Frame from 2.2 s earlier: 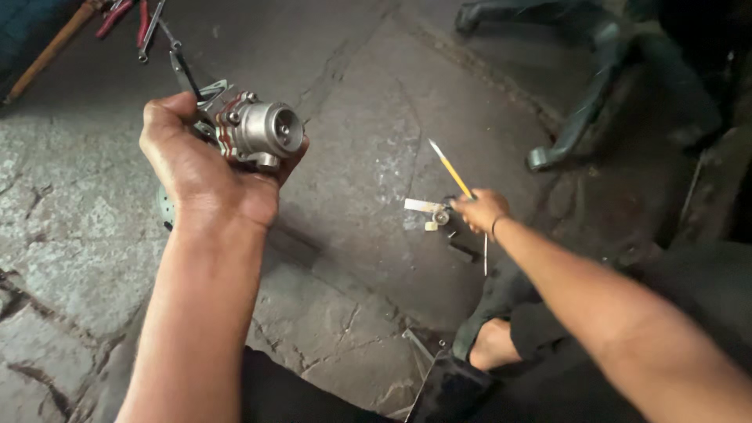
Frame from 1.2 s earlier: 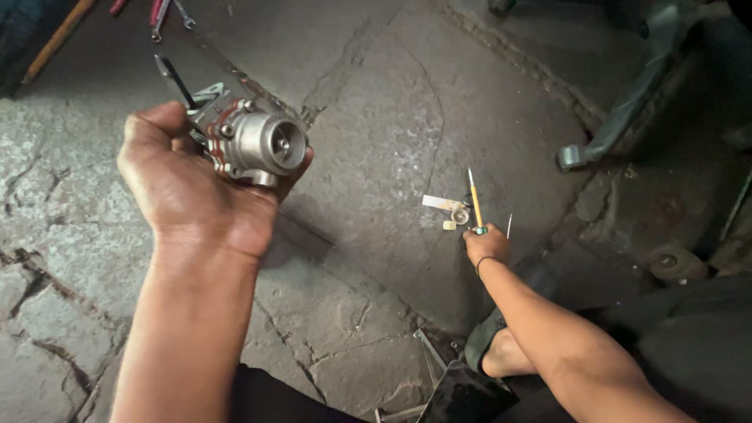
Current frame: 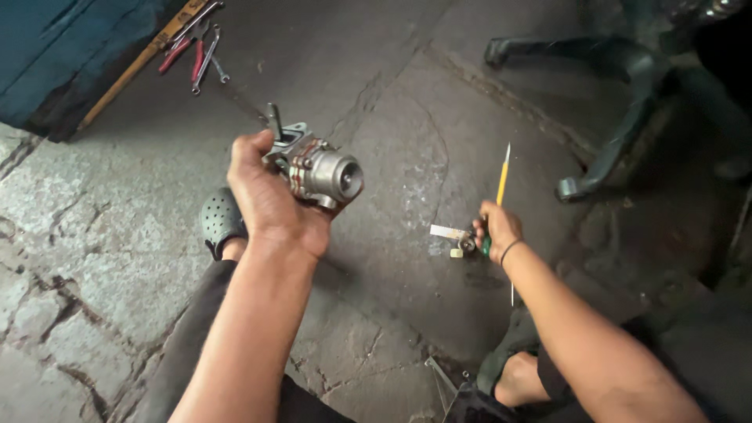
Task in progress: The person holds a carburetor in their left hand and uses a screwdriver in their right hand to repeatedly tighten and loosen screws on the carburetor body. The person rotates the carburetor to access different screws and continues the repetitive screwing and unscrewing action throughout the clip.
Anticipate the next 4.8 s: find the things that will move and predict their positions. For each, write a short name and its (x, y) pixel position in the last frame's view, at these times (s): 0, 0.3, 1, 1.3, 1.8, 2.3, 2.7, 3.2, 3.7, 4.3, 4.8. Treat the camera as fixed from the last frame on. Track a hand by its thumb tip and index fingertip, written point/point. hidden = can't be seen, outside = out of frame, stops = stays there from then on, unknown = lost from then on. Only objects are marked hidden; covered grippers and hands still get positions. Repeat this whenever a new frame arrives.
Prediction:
silver metal carburetor: (315, 170) (341, 173) (296, 180) (295, 166) (308, 197) (390, 261) (407, 297) (415, 285) (417, 276) (416, 276) (414, 295)
yellow screwdriver with green handle: (501, 192) (525, 117) (482, 170) (456, 152) (461, 186) (395, 154) (449, 151) (443, 144) (456, 133) (443, 153) (427, 176)
small metal screw: hidden hidden hidden hidden hidden hidden hidden (442, 212) (451, 208) (461, 203) (456, 228)
left hand: (263, 132)/(293, 134) (294, 124)/(319, 131) (232, 134)/(275, 139) (208, 116)/(268, 113) (238, 138)/(277, 150) (379, 191)/(399, 187) (440, 215)/(445, 217) (433, 211)/(444, 220) (433, 205)/(441, 210) (426, 202)/(433, 213) (438, 223)/(449, 233)
right hand: (480, 209)/(482, 214) (503, 155)/(506, 160) (468, 190)/(472, 192) (457, 170)/(464, 164) (459, 204)/(468, 206) (405, 188)/(408, 191) (455, 207)/(455, 216) (453, 205)/(450, 211) (467, 197)/(446, 192) (472, 209)/(456, 196) (467, 234)/(454, 214)

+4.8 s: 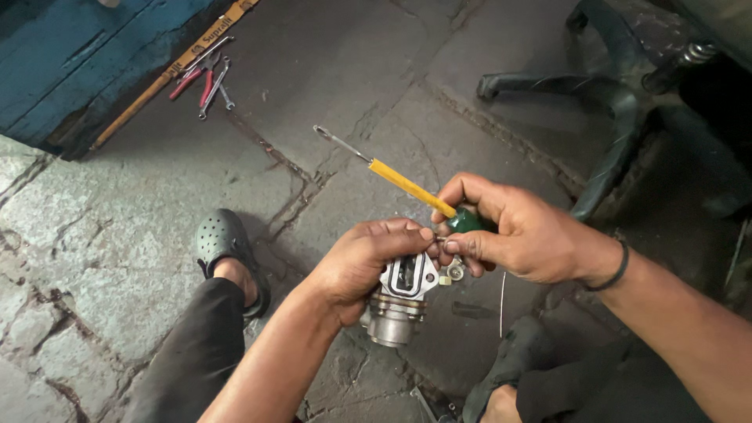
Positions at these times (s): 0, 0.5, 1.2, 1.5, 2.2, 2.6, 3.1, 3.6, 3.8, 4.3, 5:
silver metal carburetor: (399, 301) (398, 290) (407, 289) (399, 259) (408, 258) (412, 258) (410, 252) (410, 251) (381, 230) (328, 208) (338, 210)
yellow screwdriver with green handle: (414, 190) (405, 195) (407, 193) (435, 155) (385, 248) (388, 239) (398, 205) (409, 187) (414, 195) (430, 226) (426, 222)
small metal screw: (439, 239) (435, 235) (432, 229) (438, 203) (416, 267) (415, 263) hidden hidden hidden hidden hidden
left hand: (424, 234)/(434, 244) (422, 230)/(430, 232) (418, 221)/(435, 222) (374, 202)/(395, 212) (392, 211)/(416, 225) (399, 206)/(413, 222) (395, 208)/(401, 218) (387, 201)/(394, 209) (345, 181)/(354, 190) (286, 166)/(300, 171) (298, 166)/(300, 171)
right hand: (449, 244)/(438, 226) (439, 243)/(433, 221) (440, 237)/(434, 220) (452, 216)/(448, 204) (431, 276)/(420, 253) (433, 271)/(420, 252) (423, 267)/(427, 245) (426, 255)/(424, 230) (451, 242)/(441, 219) (478, 251)/(470, 214) (478, 248)/(465, 213)

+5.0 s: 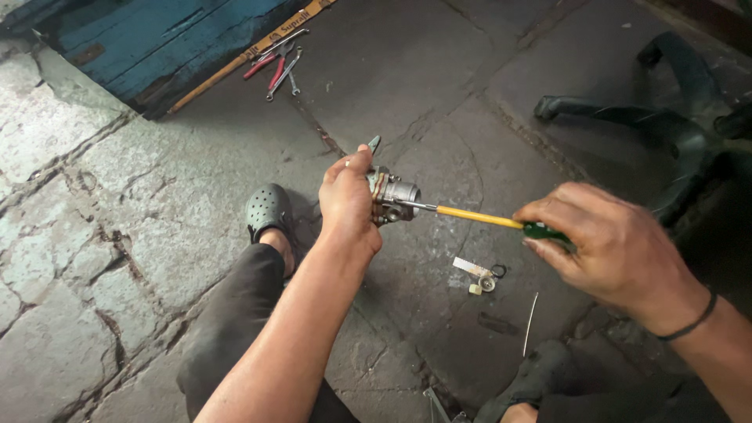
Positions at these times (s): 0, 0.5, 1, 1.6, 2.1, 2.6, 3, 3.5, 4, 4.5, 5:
right hand: (527, 250)/(521, 213) (524, 234)/(514, 211) (515, 246)/(525, 213) (515, 241)/(529, 217) (511, 238)/(533, 214) (511, 240)/(538, 217) (513, 237)/(538, 210) (514, 235)/(539, 213) (511, 237)/(537, 218) (511, 240)/(533, 222) (515, 232)/(537, 220)

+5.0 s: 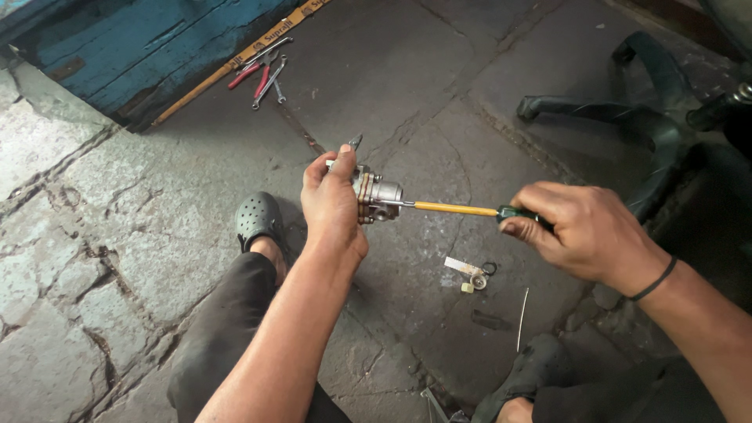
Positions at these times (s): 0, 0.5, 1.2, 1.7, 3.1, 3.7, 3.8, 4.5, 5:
right hand: (499, 230)/(520, 217) (497, 234)/(519, 219) (498, 245)/(515, 217) (495, 248)/(524, 217) (496, 241)/(509, 214) (495, 249)/(512, 213) (497, 242)/(513, 218) (492, 242)/(504, 220) (491, 249)/(506, 216)

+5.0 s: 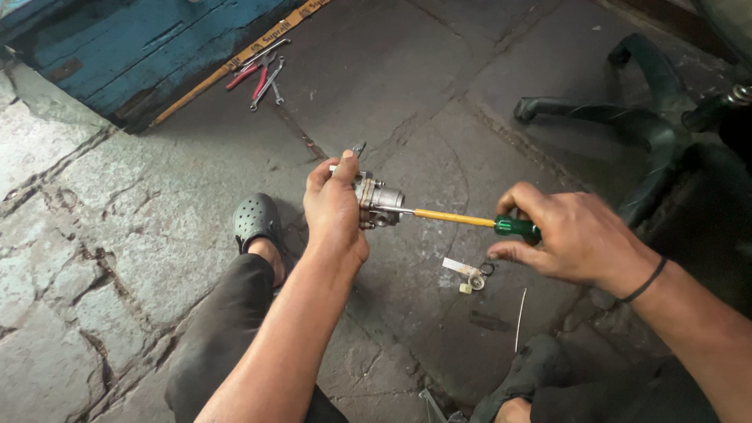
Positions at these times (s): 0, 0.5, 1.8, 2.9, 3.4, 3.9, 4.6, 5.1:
right hand: (490, 249)/(505, 216) (487, 247)/(501, 222) (485, 239)/(508, 213) (490, 244)/(488, 240) (487, 246)/(496, 221) (489, 246)/(514, 218) (488, 239)/(503, 225) (480, 246)/(494, 231)

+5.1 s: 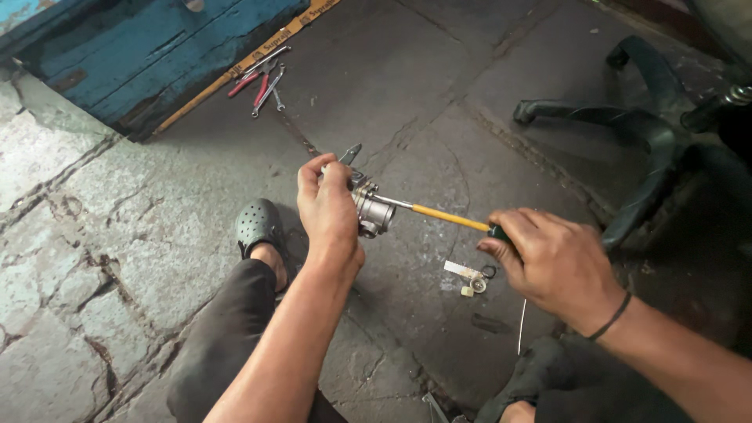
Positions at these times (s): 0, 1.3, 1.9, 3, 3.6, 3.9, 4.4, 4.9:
silver metal carburetor: (368, 208) (365, 199) (378, 191) (363, 197) (362, 200) (361, 199) (359, 186) (356, 181)
yellow screwdriver with green handle: (452, 219) (443, 223) (429, 240) (430, 224) (432, 220) (430, 224) (432, 236) (431, 238)
left hand: (340, 169)/(335, 157) (334, 165)/(330, 150) (348, 165)/(354, 144) (317, 152)/(332, 156) (321, 153)/(330, 152) (323, 154)/(333, 151) (312, 147)/(323, 140) (313, 141)/(328, 129)
right hand: (480, 249)/(494, 233) (471, 251)/(478, 237) (463, 287)/(455, 264) (490, 267)/(466, 231) (491, 261)/(465, 230) (478, 268)/(463, 233) (464, 273)/(453, 261) (463, 263)/(455, 275)

